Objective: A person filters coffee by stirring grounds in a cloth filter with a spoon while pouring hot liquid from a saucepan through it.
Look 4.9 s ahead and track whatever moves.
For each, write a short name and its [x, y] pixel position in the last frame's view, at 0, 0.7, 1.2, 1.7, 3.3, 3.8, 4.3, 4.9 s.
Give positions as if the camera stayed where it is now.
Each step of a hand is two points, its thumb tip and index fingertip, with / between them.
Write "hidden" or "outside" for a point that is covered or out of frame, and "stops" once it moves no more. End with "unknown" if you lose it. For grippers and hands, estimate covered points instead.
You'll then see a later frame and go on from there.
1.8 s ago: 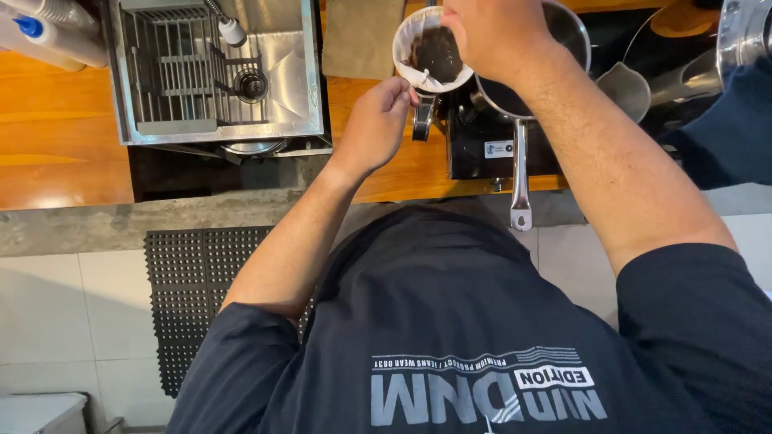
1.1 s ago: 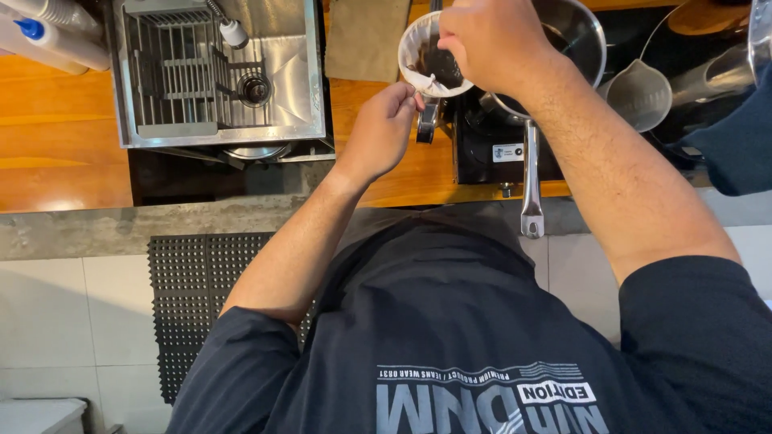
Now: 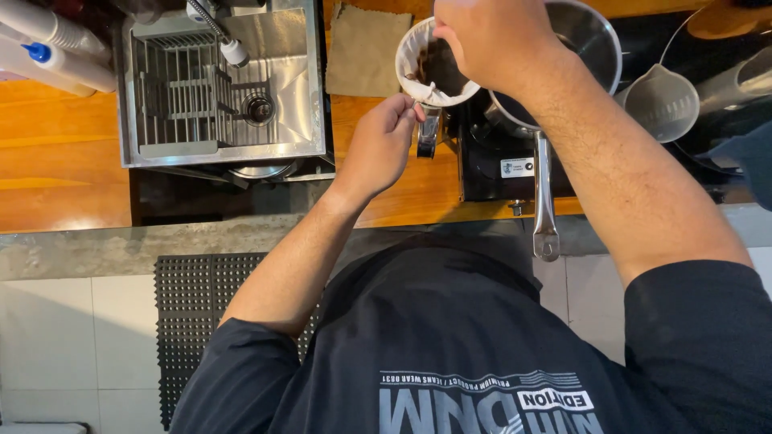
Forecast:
right hand: [437, 26]/[455, 28] [438, 42]/[458, 50] [435, 35]/[458, 47] [443, 35]/[461, 42] [437, 35]/[457, 46] [442, 16]/[463, 25] [442, 11]/[463, 21] [445, 41]/[467, 56]

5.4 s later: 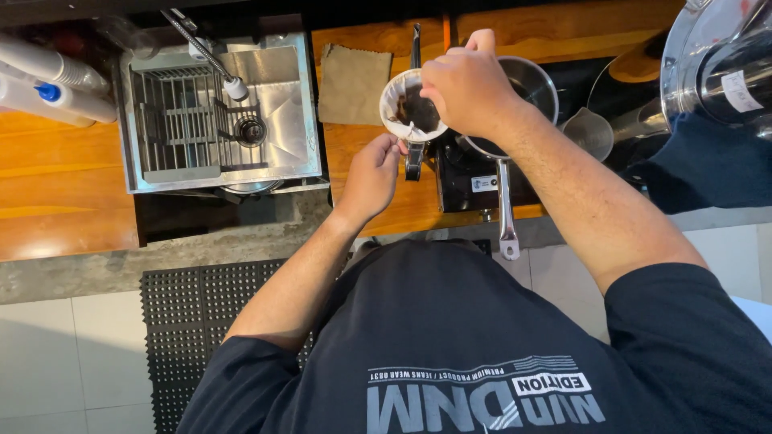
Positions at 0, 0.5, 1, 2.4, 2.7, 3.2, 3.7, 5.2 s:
right hand: [423, 85]/[442, 99] [424, 77]/[444, 88] [426, 82]/[446, 98] [424, 73]/[444, 83] [424, 72]/[445, 82] [424, 78]/[445, 90] [438, 64]/[448, 78] [475, 71]/[482, 76]

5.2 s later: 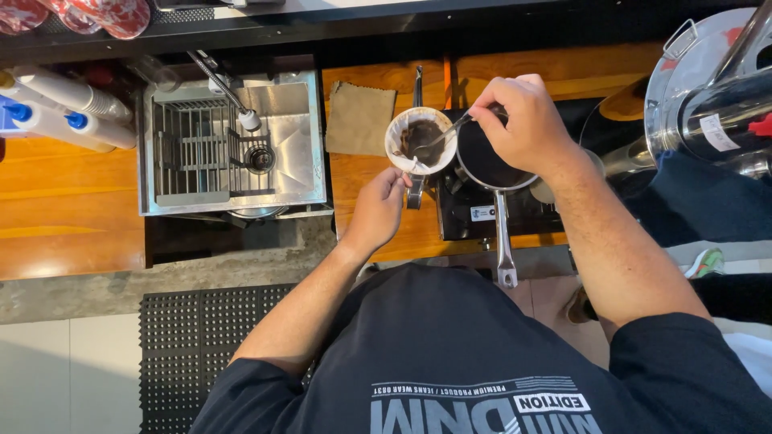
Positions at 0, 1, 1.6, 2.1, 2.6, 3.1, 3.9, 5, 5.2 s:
long metal spoon: [444, 134] [451, 134] [457, 122] [461, 123] [494, 95] [493, 115] [616, 170] [587, 186] [587, 186]
right hand: [470, 113]/[476, 117] [474, 107]/[483, 112] [481, 95]/[494, 101] [487, 90]/[496, 99] [549, 65]/[551, 75] [547, 87]/[546, 99] [650, 173]/[648, 181] [594, 183]/[601, 182] [598, 182]/[604, 182]

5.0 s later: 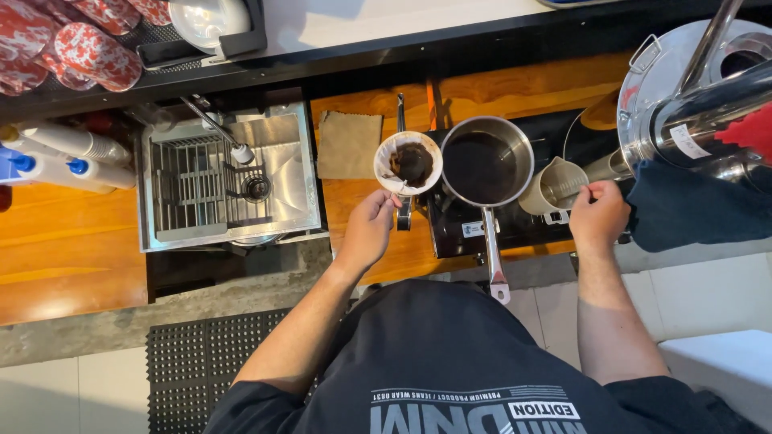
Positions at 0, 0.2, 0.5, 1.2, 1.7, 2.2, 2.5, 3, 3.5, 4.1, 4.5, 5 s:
stainless steel saucepan: [487, 163] [487, 163] [487, 163] [487, 163] [489, 161] [509, 137] [526, 104] [500, 94] [481, 97] [469, 100] stops
right hand: [580, 192]/[587, 191] [584, 191]/[590, 191] [583, 192]/[587, 190] [484, 232]/[477, 244] [485, 237]/[492, 247] [509, 229]/[516, 241] [528, 217]/[534, 230] [520, 216]/[521, 226] [514, 216]/[515, 223] [513, 219]/[513, 223] stops

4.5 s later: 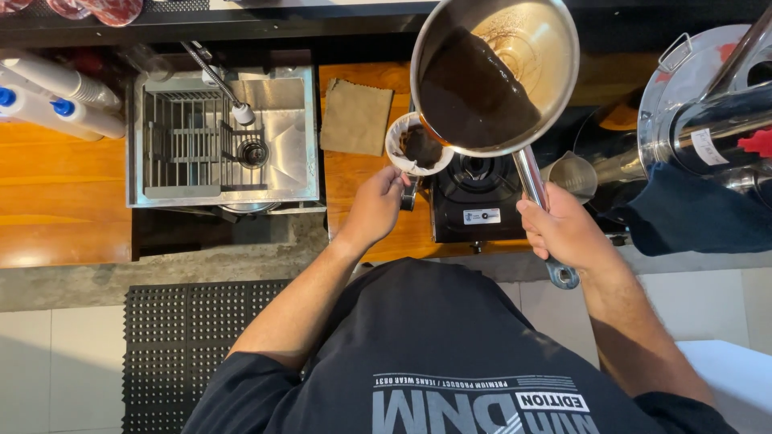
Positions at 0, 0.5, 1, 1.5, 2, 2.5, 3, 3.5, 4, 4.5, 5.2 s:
stainless steel saucepan: [495, 74] [492, 73] [491, 76] [490, 76] [487, 80] [486, 83] [486, 84] [483, 80] [476, 80] [474, 82] [507, 78]
right hand: [524, 206]/[522, 210] [521, 206]/[519, 208] [522, 205]/[520, 210] [521, 202]/[520, 207] [517, 202]/[517, 208] [516, 203]/[518, 209] [518, 202]/[518, 208] [518, 201]/[519, 207] [516, 200]/[516, 207] [516, 200]/[518, 209] [509, 196]/[513, 210]

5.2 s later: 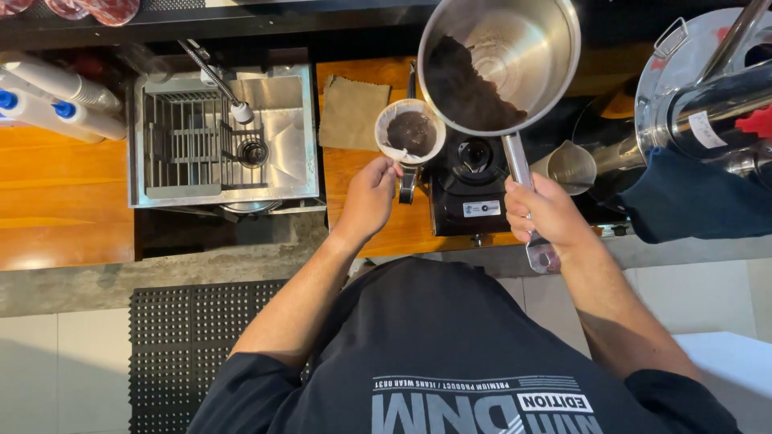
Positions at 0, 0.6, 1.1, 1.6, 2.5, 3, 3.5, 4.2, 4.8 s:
stainless steel saucepan: [498, 60] [507, 112] [493, 138] stops
long metal spoon: hidden [577, 184] [577, 184] [577, 184] [571, 183] [566, 177] [578, 162] [601, 132] [425, 122]
right hand: [507, 185]/[511, 198] [499, 208]/[501, 212] [484, 219]/[487, 223] [486, 214]/[480, 223] [587, 197]/[584, 190] [586, 193]/[584, 186] [579, 178]/[579, 185] [630, 118]/[640, 133] [434, 103]/[430, 107]

